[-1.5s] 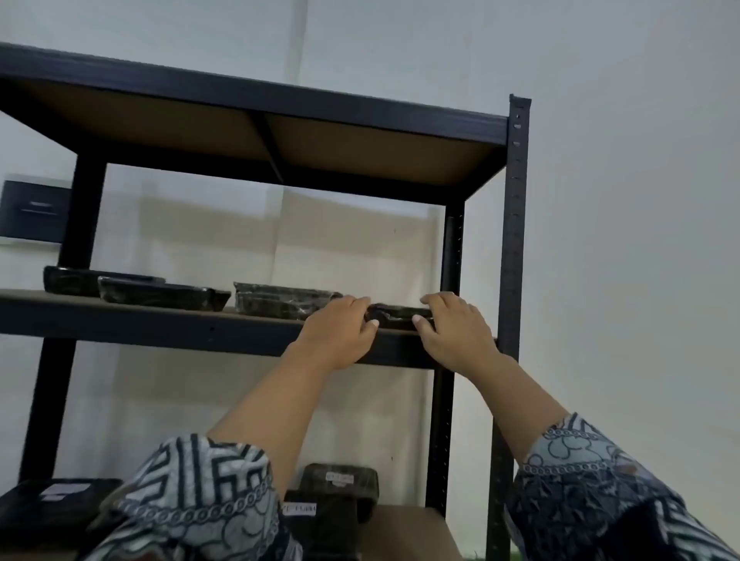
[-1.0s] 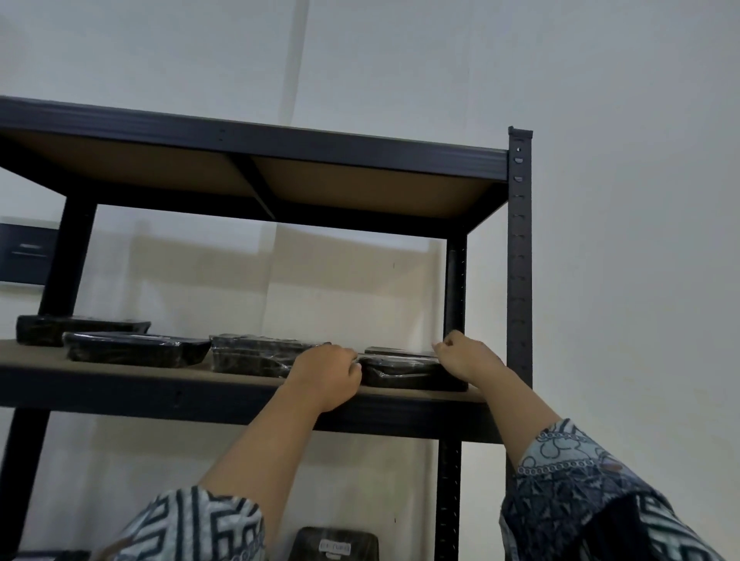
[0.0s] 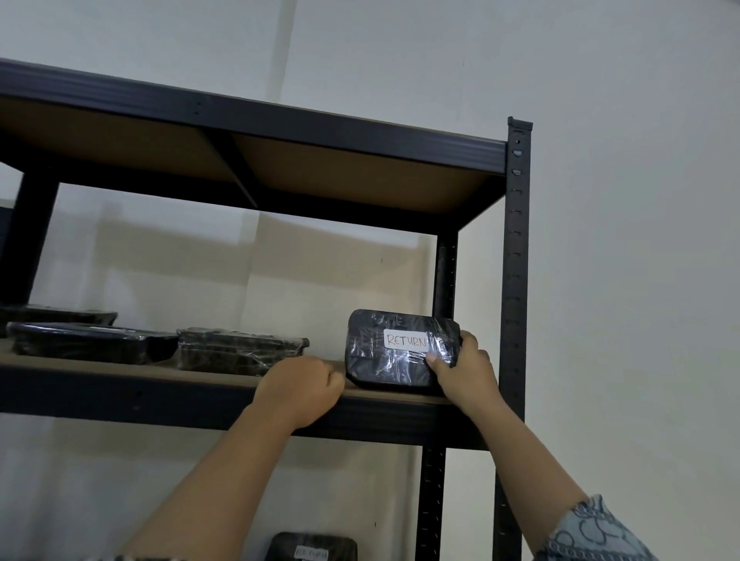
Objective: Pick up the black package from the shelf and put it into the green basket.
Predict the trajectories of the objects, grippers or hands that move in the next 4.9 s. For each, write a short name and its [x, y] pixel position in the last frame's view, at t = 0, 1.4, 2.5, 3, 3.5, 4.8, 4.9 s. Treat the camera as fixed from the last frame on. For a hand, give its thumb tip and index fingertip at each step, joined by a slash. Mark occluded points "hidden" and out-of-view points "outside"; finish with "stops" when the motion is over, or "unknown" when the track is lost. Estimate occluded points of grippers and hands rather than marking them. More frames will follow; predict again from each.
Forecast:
black plastic-wrapped package: [401, 349] [405, 376] stops
black plastic-wrapped package: hidden [386, 350] [376, 303] [392, 309] [471, 525] outside outside
left hand: [336, 365]/[321, 390] [338, 365]/[323, 388] [337, 364]/[324, 388] [327, 402]/[331, 385] outside/[363, 533] outside outside
right hand: [428, 353]/[458, 331] [413, 342]/[425, 338] [406, 315]/[413, 316] [445, 326]/[437, 327] [550, 550]/[529, 538] outside outside

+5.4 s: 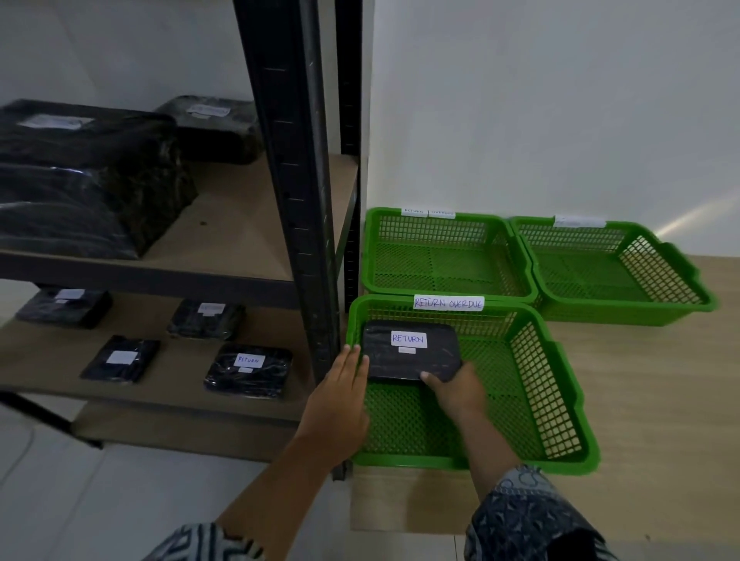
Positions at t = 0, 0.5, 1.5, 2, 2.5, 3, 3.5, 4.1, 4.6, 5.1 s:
left hand: [359, 406]/[361, 355] [362, 397]/[362, 346] outside outside unknown
right hand: [418, 372]/[452, 369] [418, 368]/[453, 350] outside outside unknown

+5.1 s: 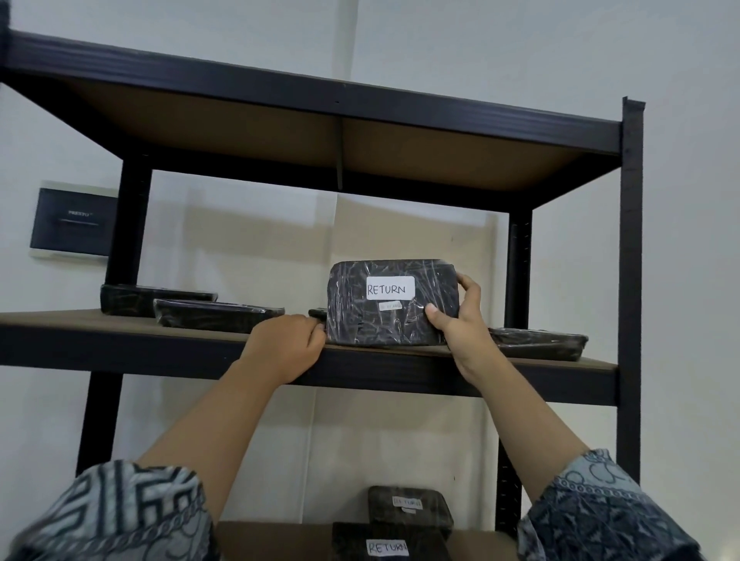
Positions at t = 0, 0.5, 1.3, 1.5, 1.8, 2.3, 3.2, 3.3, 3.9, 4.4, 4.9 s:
black plastic-wrapped package: [393, 303] [446, 352] outside outside outside outside outside outside outside outside hidden
left hand: [318, 320]/[310, 342] [349, 421]/[346, 369] outside outside outside outside outside outside outside outside outside/[382, 554]
right hand: [427, 307]/[447, 275] [489, 385]/[512, 349] outside outside outside outside outside outside outside outside outside/[430, 544]

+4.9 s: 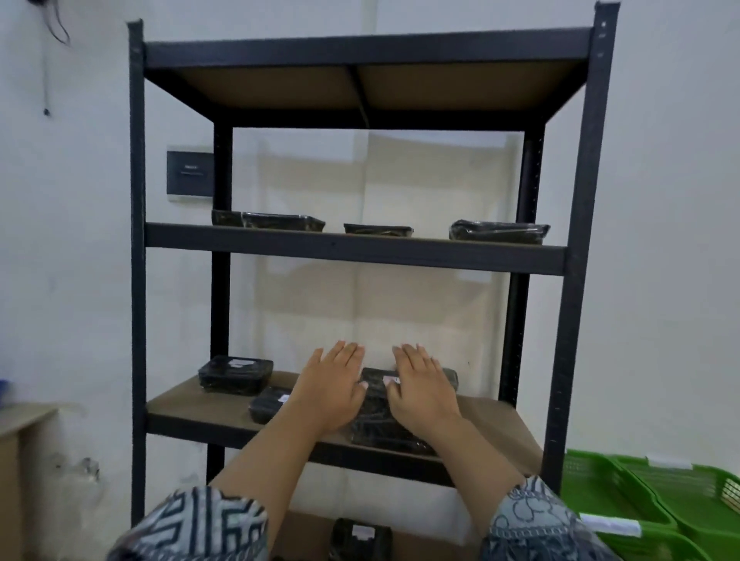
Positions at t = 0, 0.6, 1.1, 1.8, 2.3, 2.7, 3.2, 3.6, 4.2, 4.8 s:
left hand: [367, 373]/[364, 335] [346, 257]/[342, 228] [354, 223]/[355, 211] [356, 230]/[347, 242] [357, 231]/[356, 243] [356, 231]/[358, 243] [355, 231]/[350, 246] [349, 223]/[356, 223] [243, 209]/[248, 201] [235, 222]/[242, 233]
right hand: [387, 369]/[395, 337] [376, 267]/[383, 239] [374, 217]/[384, 206] [387, 214]/[398, 224] [390, 231]/[419, 206] [388, 232]/[408, 219] [392, 218]/[413, 225] [362, 207]/[378, 208] [282, 205]/[301, 206] [283, 215]/[311, 219]

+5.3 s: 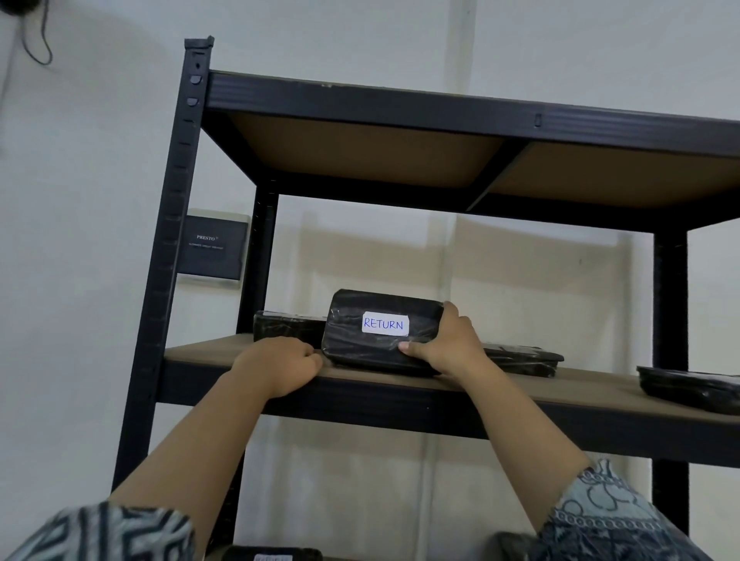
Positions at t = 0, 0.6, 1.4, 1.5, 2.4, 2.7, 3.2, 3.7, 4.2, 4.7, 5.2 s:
black plastic-wrapped package: [386, 332] [412, 356] [425, 356] stops
black plastic-wrapped package: [291, 329] [291, 329] [300, 331] [301, 328] [281, 299] [292, 281] [349, 393] outside outside outside outside
left hand: [320, 349]/[317, 361] [310, 345]/[315, 346] [254, 343]/[259, 347] [254, 342]/[260, 346] [253, 344]/[257, 351] [242, 349]/[253, 354] [262, 555]/[269, 472] outside outside outside outside
right hand: [396, 344]/[436, 306] [422, 332]/[441, 325] [317, 322]/[327, 331] [311, 322]/[330, 326] [291, 315]/[326, 265] [304, 298]/[344, 243] [377, 437]/[433, 333] outside outside outside outside

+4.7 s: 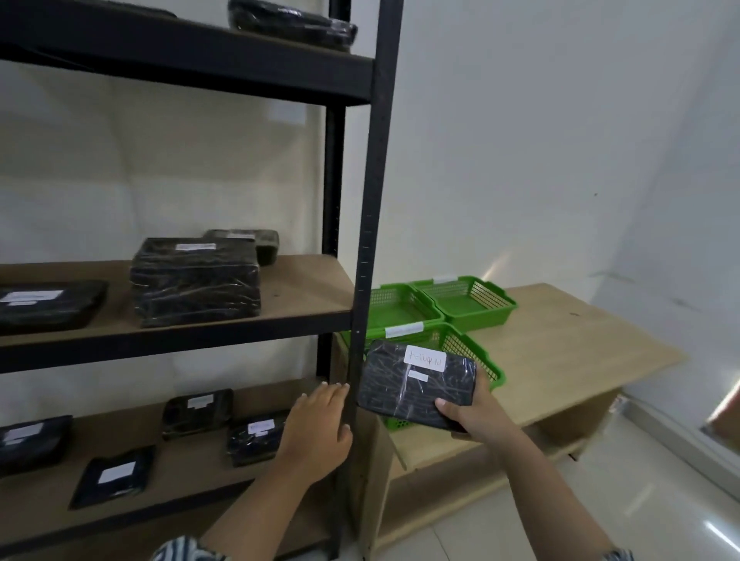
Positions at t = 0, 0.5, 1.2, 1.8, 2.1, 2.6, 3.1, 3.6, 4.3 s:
black plastic-wrapped package: [416, 385] [445, 360] [451, 351] [443, 357] stops
left hand: [347, 418]/[346, 376] [390, 387]/[388, 359] [399, 390]/[374, 380] [397, 389]/[373, 376] [402, 382]/[379, 371] [371, 401]/[349, 383] [285, 429]/[264, 386] [190, 376]/[163, 336] [136, 312]/[135, 286]
right hand: [436, 404]/[465, 366] [457, 368]/[489, 352] [450, 357]/[481, 354] [446, 369]/[469, 376] [437, 356]/[454, 341] [389, 378]/[397, 345] [304, 412]/[311, 365] [218, 374]/[225, 327] [211, 250]/[250, 238]

